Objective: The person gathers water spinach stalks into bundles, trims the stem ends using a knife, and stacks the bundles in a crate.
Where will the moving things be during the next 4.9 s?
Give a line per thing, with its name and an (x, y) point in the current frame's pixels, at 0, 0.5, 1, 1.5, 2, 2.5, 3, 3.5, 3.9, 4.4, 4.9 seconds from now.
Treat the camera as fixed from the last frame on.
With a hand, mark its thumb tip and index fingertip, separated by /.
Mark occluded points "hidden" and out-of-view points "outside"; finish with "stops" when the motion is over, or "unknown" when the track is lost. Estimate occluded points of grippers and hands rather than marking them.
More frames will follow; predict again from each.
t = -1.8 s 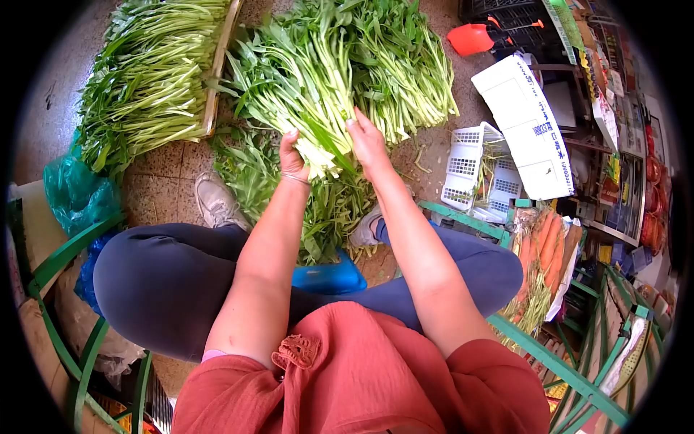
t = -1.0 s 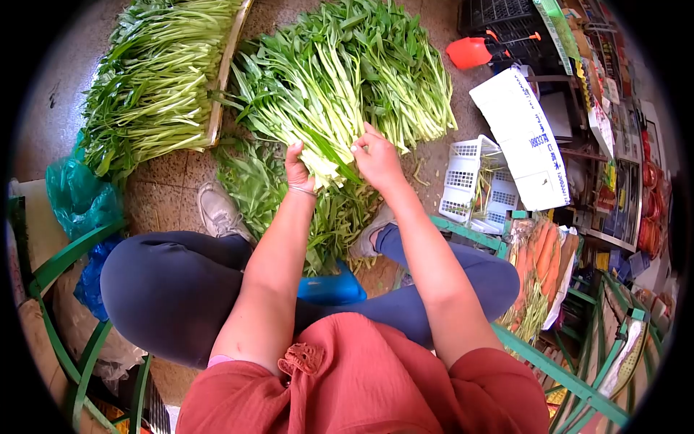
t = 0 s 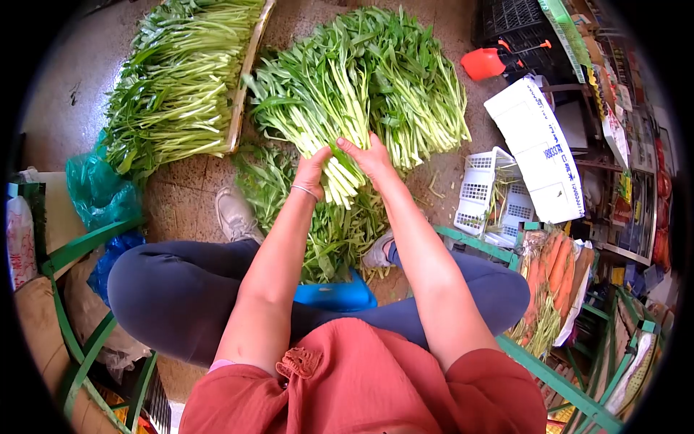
large bundle of water spinach: (323, 125) (318, 138) (326, 147) (323, 141) (340, 124) (308, 111) (282, 172) (245, 146) (222, 147) (214, 153) (218, 142)
left hand: (329, 147)/(328, 142) (333, 176)/(316, 163) (330, 161)/(330, 164) (316, 153)/(336, 150) (330, 147)/(354, 120) (289, 144)/(342, 97) (292, 183)/(312, 89) (212, 172)/(235, 96) (169, 188)/(211, 103) (166, 190)/(192, 105) (212, 158)/(233, 108)
right hand: (338, 144)/(362, 133) (337, 177)/(346, 176) (333, 184)/(352, 173) (332, 169)/(372, 154) (402, 189)/(381, 144) (402, 235)/(408, 215) (504, 246)/(478, 162) (347, 264)/(354, 263) (342, 259)/(346, 263) (339, 263)/(342, 259) (310, 280)/(310, 255)

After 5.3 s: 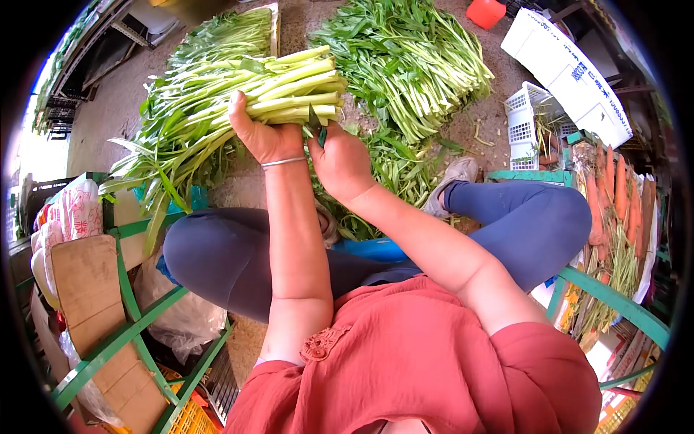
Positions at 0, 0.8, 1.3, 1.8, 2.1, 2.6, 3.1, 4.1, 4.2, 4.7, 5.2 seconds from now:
large bundle of water spinach: (222, 98) (233, 92) (234, 88) (224, 86) (195, 58) (203, 60) (220, 54) (205, 49) (219, 47) (244, 31) (152, 111)
small green-handled knife: (317, 126) (326, 121) (332, 117) (356, 175) (351, 59) (277, 3) hidden hidden hidden hidden hidden
left hand: (237, 95)/(246, 71) (249, 95)/(258, 66) (250, 95)/(260, 65) (222, 95)/(235, 61) (150, 84)/(176, 39) (151, 65)/(190, 20) (181, 50)/(212, 17) (172, 56)/(203, 18) (179, 63)/(214, 23) (257, 20)/(282, 25) (177, 93)/(187, 82)
right hand: (309, 140)/(322, 136) (322, 133)/(331, 127) (333, 135)/(350, 101) (346, 178)/(359, 174) (370, 54)/(344, 70) outside (313, 66)/(336, 82) (383, 192)/(397, 191) (374, 154)/(390, 158) (280, 15)/(275, 40) (161, 79)/(163, 75)

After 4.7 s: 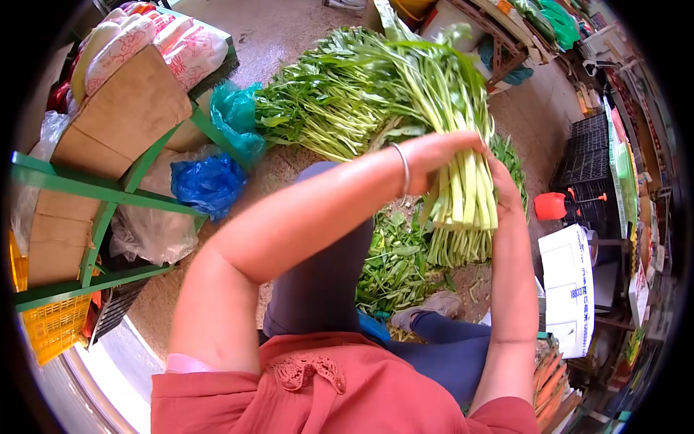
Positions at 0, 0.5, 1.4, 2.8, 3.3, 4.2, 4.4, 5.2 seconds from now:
large bundle of water spinach: (439, 109) (315, 59) (299, 110) (313, 119) (322, 122) stops
loose handful of water spinach: hidden hidden hidden hidden (519, 219) (533, 200) (528, 204) (488, 221)
left hand: (487, 150)/(485, 160) (351, 81)/(361, 81) (299, 113)/(308, 123) (314, 111)/(313, 131) (503, 197)/(513, 189) (460, 238)/(454, 232) (450, 221)/(443, 222) (466, 235)/(466, 231)
right hand: (480, 141)/(456, 145) (357, 59)/(349, 51) (332, 155)/(337, 115) (450, 270)/(466, 271) (484, 237)/(508, 229) (537, 228)/(530, 223) (528, 231)/(515, 220) (487, 257)/(490, 259)

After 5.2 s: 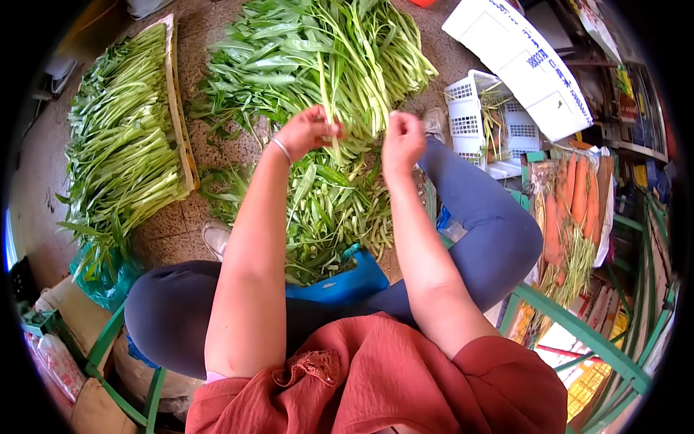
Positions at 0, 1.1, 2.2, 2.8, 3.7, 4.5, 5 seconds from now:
small bundle of water spinach: (324, 87) (308, 83) (307, 92) (303, 103) (305, 95) (295, 82) (288, 88)
left hand: (337, 124)/(334, 119) (323, 105)/(325, 108) (325, 110)/(327, 116) (326, 116)/(324, 117) (326, 121)/(324, 121) (307, 115)/(301, 118) (300, 122)/(295, 125)
right hand: (390, 117)/(396, 115) (328, 134)/(333, 129) (352, 128)/(353, 124) (362, 112)/(375, 99) (352, 427)/(332, 416) outside (360, 433)/(318, 422)

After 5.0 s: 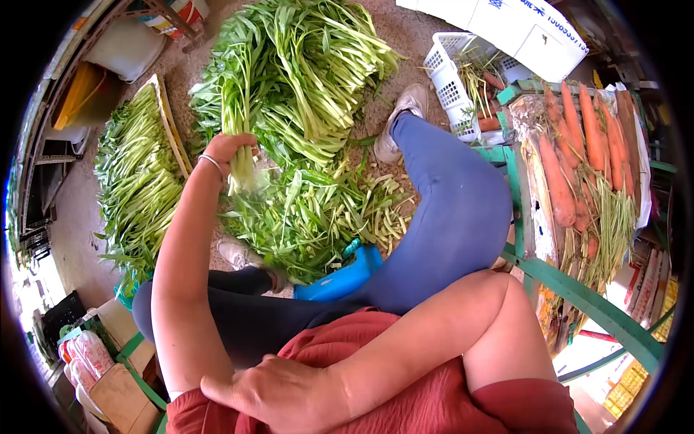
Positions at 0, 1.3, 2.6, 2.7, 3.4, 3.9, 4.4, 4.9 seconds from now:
small bundle of water spinach: (236, 114) (249, 128) (258, 129) (256, 129) (253, 129) (250, 124) (251, 126) (257, 121)
left hand: (254, 138)/(253, 142) (265, 154)/(264, 155) (274, 158)/(274, 158) (273, 162)/(272, 159) (275, 161)/(270, 162) (272, 167)/(260, 165) (273, 165)/(262, 162) (280, 162)/(267, 160)
right hand: (254, 407)/(207, 376) (163, 429)/(157, 408) outside outside (178, 429)/(170, 418) outside outside outside

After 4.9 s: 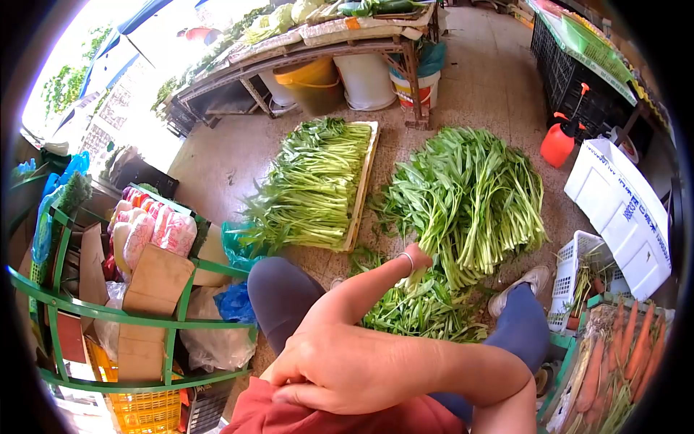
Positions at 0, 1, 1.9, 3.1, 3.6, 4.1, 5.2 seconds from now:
small bundle of water spinach: (436, 226) (415, 216) (419, 216) (387, 212) (421, 230) (424, 232) (408, 215)
few water spinach stalks: hidden (473, 218) (469, 213) (535, 185) (449, 230) (446, 232) hidden
few water spinach stalks: hidden hidden hidden hidden hidden (506, 208) (497, 185)
left hand: (432, 264)/(422, 256) (429, 233)/(427, 236) (427, 231)/(428, 234) (390, 229)/(396, 227) (429, 245)/(433, 245) (427, 244)/(441, 245) (409, 234)/(425, 222)
right hand: (284, 374)/(302, 370) (464, 252)/(474, 255) (483, 245)/(491, 242) (548, 217)/(551, 216) (433, 249)/(442, 262) (495, 236)/(502, 237) (496, 214)/(503, 215)

